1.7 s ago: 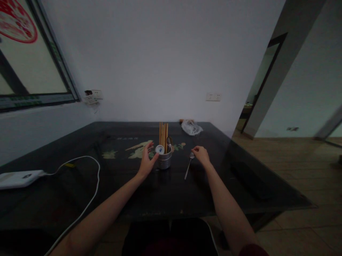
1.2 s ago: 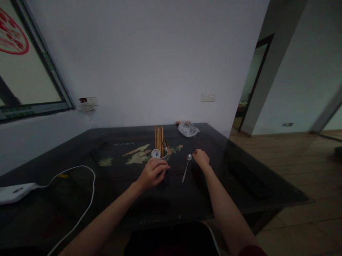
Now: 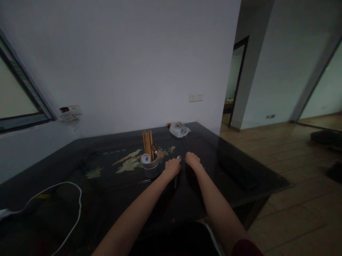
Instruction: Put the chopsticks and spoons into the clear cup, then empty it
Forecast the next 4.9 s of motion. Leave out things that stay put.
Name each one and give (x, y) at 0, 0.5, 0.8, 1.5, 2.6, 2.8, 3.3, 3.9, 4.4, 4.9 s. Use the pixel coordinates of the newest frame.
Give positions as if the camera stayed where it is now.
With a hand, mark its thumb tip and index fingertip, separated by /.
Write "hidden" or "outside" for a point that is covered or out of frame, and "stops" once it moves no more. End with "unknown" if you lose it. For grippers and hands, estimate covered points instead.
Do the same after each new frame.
long metal spoon: (177, 168) (171, 160) (137, 139) (145, 145) (149, 149) stops
left hand: (179, 164)/(177, 164) (173, 156)/(173, 157) (138, 136)/(140, 139) (146, 142)/(147, 145) (151, 149)/(150, 151) (150, 150)/(149, 152) (150, 150)/(148, 152) (150, 149)/(148, 150) (146, 145)/(144, 148) (138, 160)/(142, 158)
right hand: (186, 158)/(187, 158) (182, 155)/(182, 156) (165, 153)/(163, 155) (150, 172)/(154, 153) stops

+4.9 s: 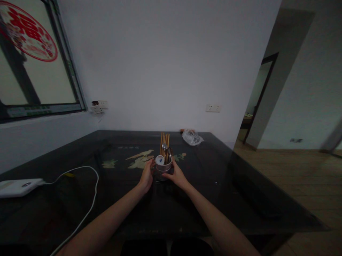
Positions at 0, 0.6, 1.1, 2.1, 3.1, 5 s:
clear cup with utensils: (163, 169) (165, 170) (168, 168) (200, 166) (204, 167) (204, 166)
long metal spoon: (165, 151) (165, 151) (168, 150) (202, 150) (206, 149) (207, 148)
left hand: (152, 160)/(156, 159) (158, 165)/(161, 163) (166, 169)/(165, 161) (197, 173)/(194, 160) (199, 180)/(197, 165) unknown
right hand: (162, 175)/(168, 157) (162, 176)/(167, 159) (166, 174)/(169, 163) (198, 171)/(199, 163) (203, 173)/(204, 163) (208, 173)/(208, 169)

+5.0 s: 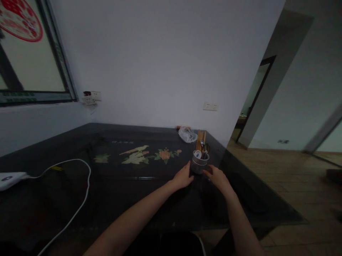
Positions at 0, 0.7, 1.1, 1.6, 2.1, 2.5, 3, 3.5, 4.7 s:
right hand: (202, 170)/(203, 167) (167, 174)/(167, 179) stops

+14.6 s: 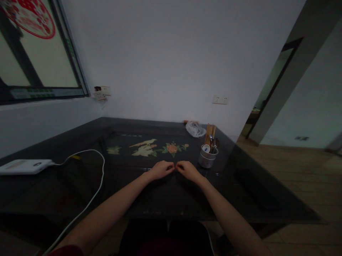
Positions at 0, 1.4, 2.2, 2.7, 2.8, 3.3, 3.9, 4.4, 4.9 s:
clear cup with utensils: (207, 157) (207, 157) (207, 157) (207, 157) (206, 157) (196, 158) (183, 159) (179, 160) (178, 161)
long metal spoon: (211, 141) (211, 141) (211, 141) (211, 141) (209, 141) (198, 141) (186, 140) (181, 142) (180, 142)
left hand: (174, 169)/(173, 171) (174, 169)/(173, 171) (174, 169)/(173, 171) (174, 169)/(173, 171) (174, 169)/(173, 171) (174, 169)/(174, 171) (175, 165)/(175, 156) stops
right hand: (177, 168)/(176, 171) (203, 148)/(199, 148) (222, 148)/(217, 149) (215, 149)/(211, 150) (215, 150)/(211, 150) (204, 148)/(199, 149) (193, 151)/(190, 153) (188, 153)/(184, 153) (185, 165)/(181, 158)

